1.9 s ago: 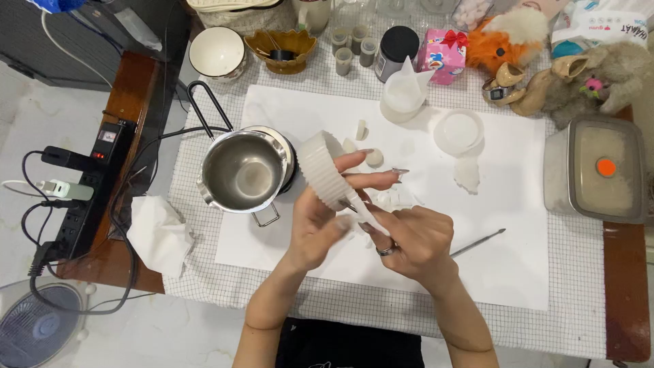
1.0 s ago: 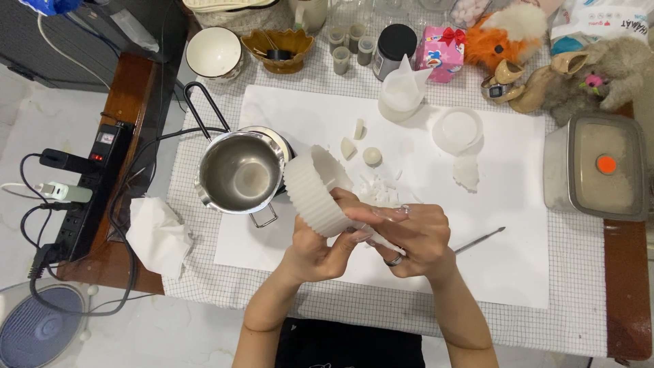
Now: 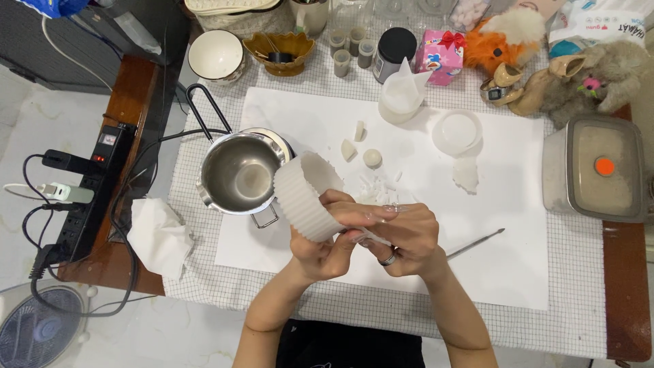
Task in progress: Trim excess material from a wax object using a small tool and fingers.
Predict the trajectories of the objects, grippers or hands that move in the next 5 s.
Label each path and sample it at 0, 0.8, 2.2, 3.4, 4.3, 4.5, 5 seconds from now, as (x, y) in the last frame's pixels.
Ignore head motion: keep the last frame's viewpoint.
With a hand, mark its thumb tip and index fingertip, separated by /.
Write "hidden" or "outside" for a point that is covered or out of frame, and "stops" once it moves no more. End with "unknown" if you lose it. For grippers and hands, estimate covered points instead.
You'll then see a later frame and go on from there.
white ribbed wax shell: (308, 196) (299, 203) (307, 191) (305, 189) (309, 146) (322, 165) (321, 179)
small metal trimming tool: hidden (364, 235) (369, 227) (364, 222) (380, 247) (374, 219) (369, 233)
left hand: (360, 233)/(375, 219) (365, 225)/(380, 214) (359, 218)/(373, 210) (355, 212)/(369, 205) (314, 172)/(323, 130) (320, 206)/(337, 140) (356, 216)/(351, 169)
right hand: (366, 238)/(361, 235) (364, 235)/(356, 225) (364, 228)/(362, 222) (360, 222)/(362, 214) (390, 254)/(378, 239) (372, 224)/(377, 213) (365, 229)/(375, 240)

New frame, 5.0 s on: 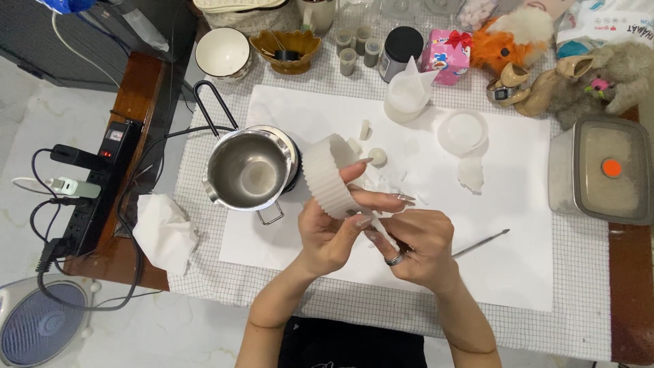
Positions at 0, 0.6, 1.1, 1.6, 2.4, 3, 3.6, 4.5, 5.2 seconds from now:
white ribbed wax shell: (329, 177) (332, 186) (327, 191) (321, 191) (317, 194) (326, 183) (317, 187) (323, 179) (325, 174)
small metal trimming tool: (376, 231) hidden hidden (363, 222) (374, 229) (373, 226) (373, 223) (372, 218) (369, 214)
left hand: (364, 214)/(359, 167) (381, 226)/(383, 204) (378, 226)/(381, 214) (376, 220)/(388, 206) (372, 213)/(383, 200) (376, 210)/(384, 196) (369, 209)/(381, 194) (370, 200)/(387, 191) (378, 194)/(387, 185)
right hand: (371, 228)/(381, 238) (371, 236)/(389, 251) (371, 237)/(377, 231) (366, 226)/(380, 231) (367, 223)/(386, 240) (366, 223)/(375, 221) (359, 224)/(379, 226) (359, 221)/(379, 220) (358, 221)/(377, 215)

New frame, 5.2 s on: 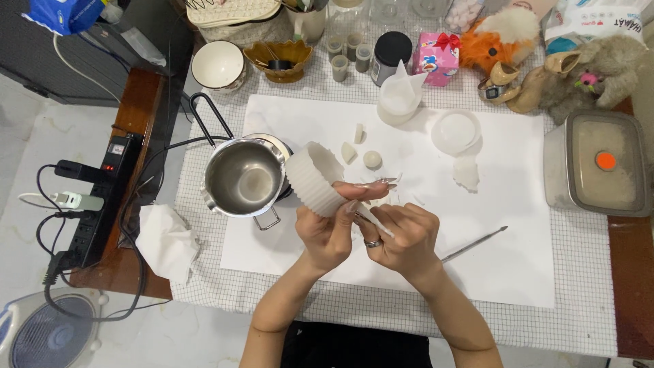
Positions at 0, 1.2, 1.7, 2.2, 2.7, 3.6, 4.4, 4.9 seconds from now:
white ribbed wax shell: (315, 179) (326, 172) (321, 177) (319, 166) (318, 178) (321, 194) (309, 194) (301, 195)
small metal trimming tool: (363, 217) (375, 210) (376, 212) (382, 211) (364, 215) (352, 227) (359, 230) (364, 231)
left hand: (367, 196)/(375, 187) (371, 198)/(370, 166) (367, 201)/(371, 182) (311, 177)/(341, 147) (363, 218)/(351, 157) (370, 229)/(377, 214) (357, 228)/(367, 218) (357, 219)/(369, 210)
right hand: (352, 224)/(371, 218) (376, 217)/(391, 247) (372, 215)/(396, 246) (386, 216)/(395, 238) (369, 225)/(387, 254) (377, 241)/(358, 219) (366, 243)/(347, 211) (364, 234)/(369, 242)

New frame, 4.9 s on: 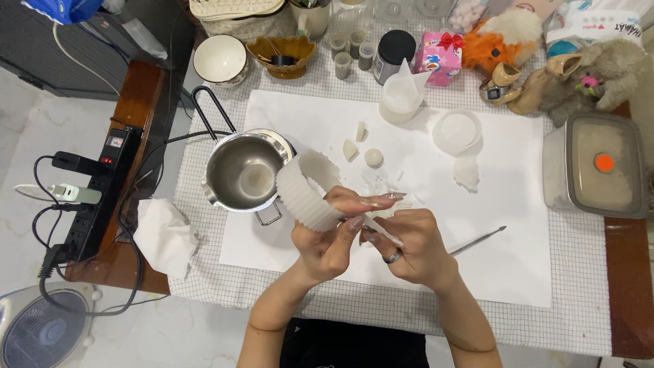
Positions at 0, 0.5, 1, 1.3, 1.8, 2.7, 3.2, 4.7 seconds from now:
white ribbed wax shell: (308, 191) (303, 199) (301, 172) (326, 178) (330, 196) (311, 199) (304, 204) (301, 206)
left hand: (363, 216)/(375, 208) (361, 218)/(375, 210) (285, 193)/(326, 161) (330, 216)/(375, 177) (370, 238)/(378, 205) (364, 227)/(382, 210) (368, 228)/(381, 214) (367, 216)/(382, 204)
right hand: (368, 232)/(373, 240) (370, 233)/(376, 240) (381, 223)/(390, 239) (374, 228)/(380, 242) (378, 241)/(376, 240) (373, 239)/(371, 242) (372, 239)/(379, 248) (377, 235)/(383, 249)

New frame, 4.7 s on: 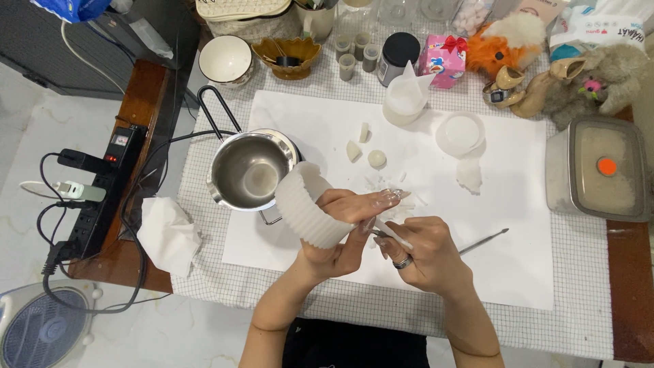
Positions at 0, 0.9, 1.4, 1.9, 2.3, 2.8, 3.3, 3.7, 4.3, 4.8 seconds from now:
white ribbed wax shell: (308, 205) (331, 185) (328, 161) (333, 172) (342, 188) (332, 197) (315, 200) (307, 201) (304, 196) (313, 182)
small metal trimming tool: (379, 233) (378, 233) (377, 207) (374, 219) (379, 231) (375, 238) (372, 238) (370, 236) (373, 231) (371, 219)
left hand: (373, 216)/(388, 204) (359, 214)/(384, 204) (311, 178)/(337, 150) (311, 181)/(343, 148) (371, 226)/(372, 179) (381, 238)/(384, 218) (364, 232)/(377, 222) (363, 233)/(371, 223) (362, 221)/(372, 214) (357, 205)/(369, 202)
right hand: (382, 235)/(387, 249) (382, 225)/(385, 236) (386, 215)/(405, 238) (374, 220)/(392, 239) (380, 228)/(378, 231) (380, 240)/(375, 233) (373, 241)/(374, 246) (372, 239)/(371, 240) (378, 232)/(388, 249) (371, 220)/(389, 241)

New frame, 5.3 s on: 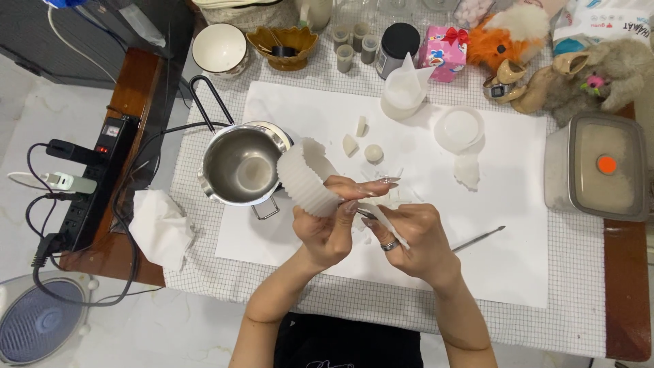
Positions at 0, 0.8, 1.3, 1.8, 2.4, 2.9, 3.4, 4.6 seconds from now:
white ribbed wax shell: (306, 178) (307, 183) (320, 166) (298, 144) (325, 159) (327, 174) (330, 189) (307, 181)
small metal trimming tool: (367, 214) (368, 214) (367, 199) (354, 206) (365, 200) (362, 209) (368, 229) hidden
left hand: (355, 200)/(367, 196) (358, 201)/(369, 196) (314, 192)/(364, 175) (291, 157)/(303, 129) (334, 194)/(350, 143) (381, 211)/(378, 187) (377, 229)/(378, 213) (358, 205)/(371, 198)
right hand: (369, 217)/(381, 232) (364, 213)/(386, 239) (369, 206)/(383, 219) (372, 214)/(383, 233) (370, 209)/(373, 210) (368, 214)/(359, 210) (376, 233)/(376, 225) (362, 212)/(375, 228)

